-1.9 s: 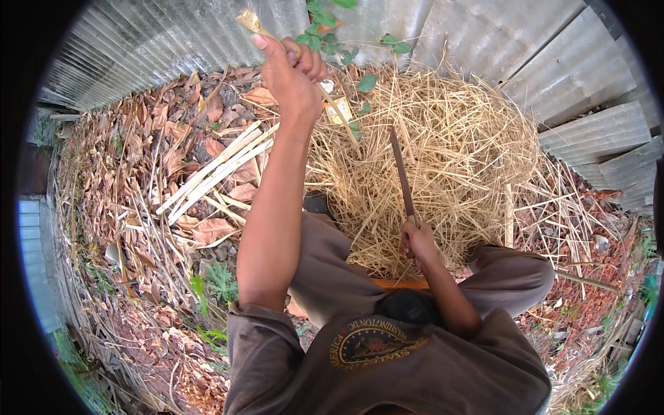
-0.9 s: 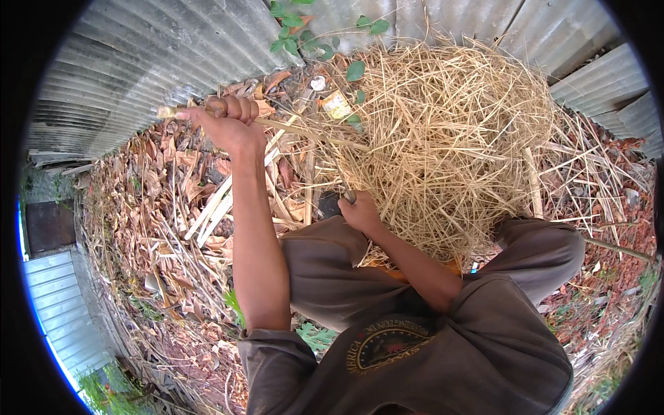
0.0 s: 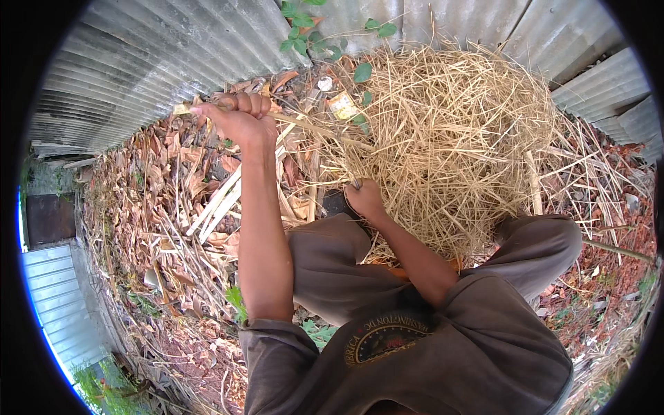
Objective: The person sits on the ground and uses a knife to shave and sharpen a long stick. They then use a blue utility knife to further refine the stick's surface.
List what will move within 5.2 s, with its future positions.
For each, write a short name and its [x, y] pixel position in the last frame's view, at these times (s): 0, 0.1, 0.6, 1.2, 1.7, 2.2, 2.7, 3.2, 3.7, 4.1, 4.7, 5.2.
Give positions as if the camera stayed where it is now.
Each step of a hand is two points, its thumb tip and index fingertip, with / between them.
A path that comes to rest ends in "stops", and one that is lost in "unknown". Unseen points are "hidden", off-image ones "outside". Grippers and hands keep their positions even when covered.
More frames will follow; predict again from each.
long bamboo stick: [282, 118] [281, 116] [303, 105] [285, 125] [279, 127] [289, 122] [286, 121] [279, 125] [287, 122] [295, 125] [310, 118] [321, 113]
long machete knife: [345, 161] [341, 153] [381, 171] [337, 154] [301, 135] [346, 135] [349, 146] [365, 159] [384, 168] [327, 144] [342, 136] [351, 149]
left hand: [186, 114]/[229, 109] [189, 116]/[231, 110] [205, 86]/[251, 89] [188, 128]/[222, 111] [185, 139]/[222, 115] [193, 127]/[229, 108] [191, 137]/[225, 112] [191, 122]/[231, 118] [196, 110]/[242, 112] [196, 125]/[245, 121] [221, 78]/[267, 101] [231, 70]/[274, 95]
right hand: [344, 180]/[353, 191] [343, 179]/[352, 191] [380, 192]/[383, 201] [332, 188]/[338, 198] [323, 181]/[330, 190] [340, 173]/[344, 183] [347, 179]/[350, 189] [369, 180]/[375, 187] [383, 192]/[388, 198] [322, 172]/[331, 187] [350, 181]/[359, 192] [353, 182]/[360, 192]

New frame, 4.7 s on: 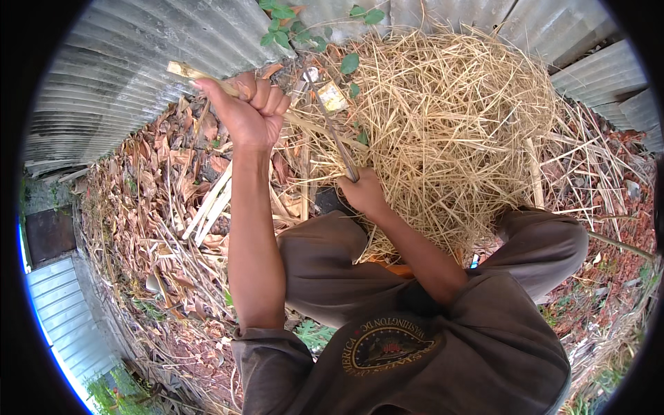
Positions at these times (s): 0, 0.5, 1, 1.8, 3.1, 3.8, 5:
long bamboo stick: [292, 118] [303, 112] [295, 116] [281, 131] [267, 129] [276, 111] [347, 104]
long machete knife: [332, 131] [342, 144] [357, 161] [322, 185] [304, 145] [360, 143] [400, 118]
left hand: [191, 83]/[243, 103] [201, 73]/[250, 96] [189, 84]/[239, 102] [164, 117]/[200, 100] [185, 106]/[218, 113] [188, 62]/[236, 81] [293, 16]/[319, 45]
right hand: [342, 179]/[353, 190] [346, 179]/[354, 189] [359, 187]/[365, 194] [322, 209]/[329, 215] [338, 188]/[345, 195] [372, 180]/[379, 187] [407, 176]/[412, 189]

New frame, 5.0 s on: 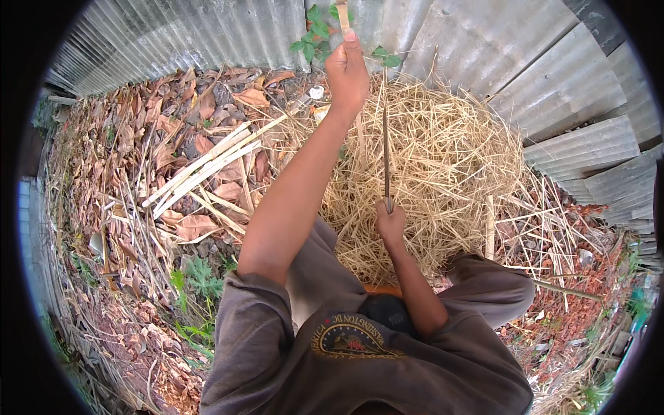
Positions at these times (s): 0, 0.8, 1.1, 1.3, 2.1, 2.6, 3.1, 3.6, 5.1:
long bamboo stick: [359, 119] [330, 103] [331, 109] [346, 112] [331, 100] [326, 105] [331, 106] [338, 119] [326, 114]
long machete knife: [386, 150] [361, 168] [409, 123] [366, 181] [373, 185] [365, 150] [375, 146] [370, 185] [357, 172]
left hand: [349, 36]/[356, 66] [296, 41]/[314, 65] [298, 40]/[315, 66] [316, 40]/[329, 67] [289, 36]/[312, 64] [283, 37]/[305, 68] [296, 36]/[320, 66] [308, 36]/[325, 67] [273, 46]/[297, 74]
right hand: [378, 201]/[379, 215] [363, 199]/[365, 213] [373, 187]/[374, 202] [362, 209]/[365, 221] [372, 212]/[375, 220] [357, 203]/[361, 215] [368, 191]/[374, 200] [366, 212]/[371, 220] [355, 212]/[358, 222]

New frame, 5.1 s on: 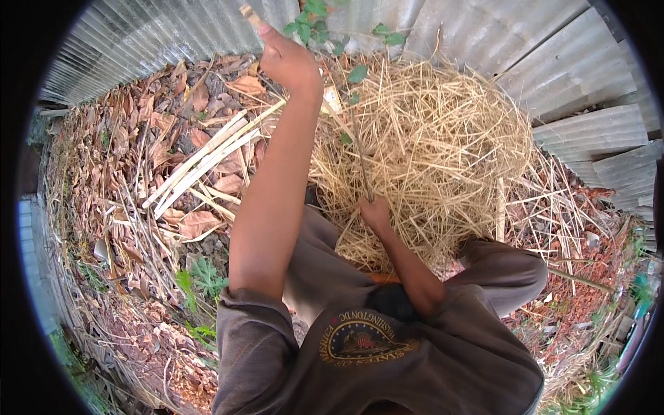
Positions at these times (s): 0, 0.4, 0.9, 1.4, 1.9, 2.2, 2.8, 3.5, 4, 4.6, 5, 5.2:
long bamboo stick: [326, 101] [323, 106] [317, 97] [313, 96] [320, 102] [329, 106] [322, 106] [319, 93] [312, 86] [292, 89] stops
long machete knife: [361, 158] [373, 189] [381, 150] [375, 174] [373, 131] [372, 120] [378, 166] [389, 161] [339, 133] [318, 126] [323, 144] [347, 156]
left hand: [260, 30]/[290, 59] [249, 35]/[280, 59] [235, 26]/[270, 52] [242, 20]/[274, 48] [245, 10]/[283, 40] [267, 12]/[299, 43] [257, 8]/[292, 41] [263, 2]/[293, 7] [258, 17]/[283, 38] [230, 30]/[256, 50] [230, 36]/[255, 55] [226, 38]/[252, 56]
right hand: [362, 199]/[366, 209] [369, 210]/[374, 220] [387, 196]/[393, 204] [376, 214]/[381, 221] [378, 193]/[388, 205] [368, 188]/[373, 198] [377, 199]/[380, 207] [386, 199]/[389, 207] [344, 189]/[351, 199] [332, 190]/[340, 198] [322, 177]/[328, 187] [338, 181]/[345, 191]

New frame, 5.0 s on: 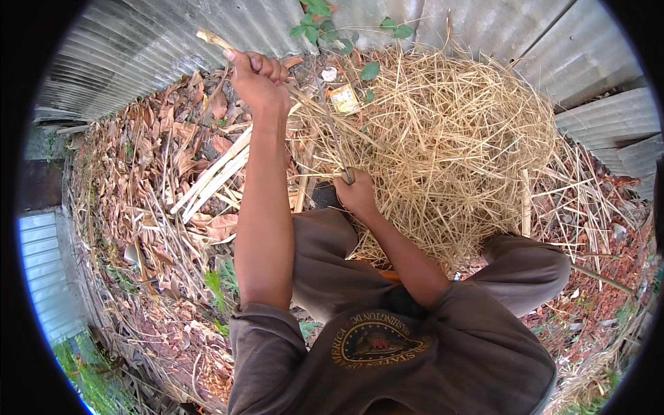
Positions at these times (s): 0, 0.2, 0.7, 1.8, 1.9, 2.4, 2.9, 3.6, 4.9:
long bamboo stick: [298, 96] [297, 97] [301, 93] [296, 106] [301, 105] [283, 125] [296, 123] [349, 103] [335, 97]
long machete knife: [338, 145] [364, 156] [346, 147] [383, 151] [360, 163] [325, 173] [362, 160] [386, 146] [418, 100]
left hand: [228, 53]/[255, 69] [224, 56]/[253, 70] [227, 52]/[256, 66] [221, 55]/[252, 59] [227, 51]/[261, 60] [200, 111]/[230, 100] [209, 103]/[235, 100] [258, 32]/[313, 53] [243, 50]/[292, 60]
right hand: [339, 178]/[347, 188] [356, 181]/[364, 191] [352, 176]/[357, 184] [382, 198]/[388, 205] [362, 193]/[369, 201] [335, 193]/[342, 201] [355, 194]/[359, 199] [387, 180]/[390, 188] [391, 177]/[395, 192]

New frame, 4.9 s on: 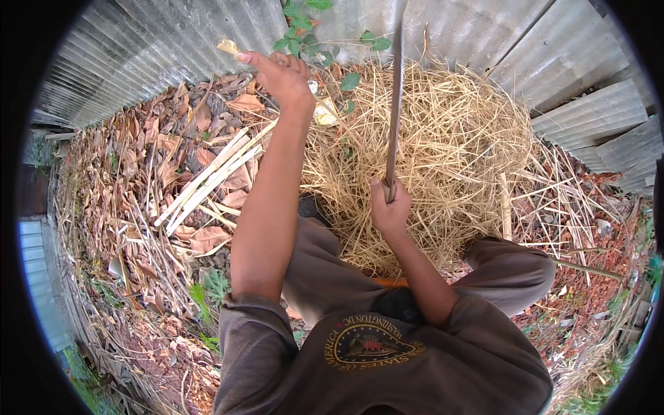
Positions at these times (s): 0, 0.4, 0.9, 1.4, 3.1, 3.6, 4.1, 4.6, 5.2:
long bamboo stick: [316, 107] [316, 105] [323, 107] [300, 90] [303, 105] [272, 98] [275, 100] [276, 119] [291, 112]
long machete knife: [395, 109] [375, 119] [343, 146] [355, 160] [385, 131] [375, 172] [376, 205] [365, 151] [316, 146]
left hand: [232, 60]/[277, 72] [235, 61]/[275, 74] [244, 58]/[286, 70] [175, 56]/[241, 61] [227, 48]/[264, 67] [153, 73]/[208, 74] [160, 91]/[212, 86] [173, 94]/[221, 99] [200, 79]/[243, 88]
right hand: [371, 184]/[375, 199] [369, 179]/[377, 199] [343, 194]/[347, 206] [350, 186]/[353, 199] [365, 184]/[370, 193] [375, 196]/[380, 202] [387, 239]/[398, 246] [361, 197]/[368, 212] [316, 193]/[325, 207]

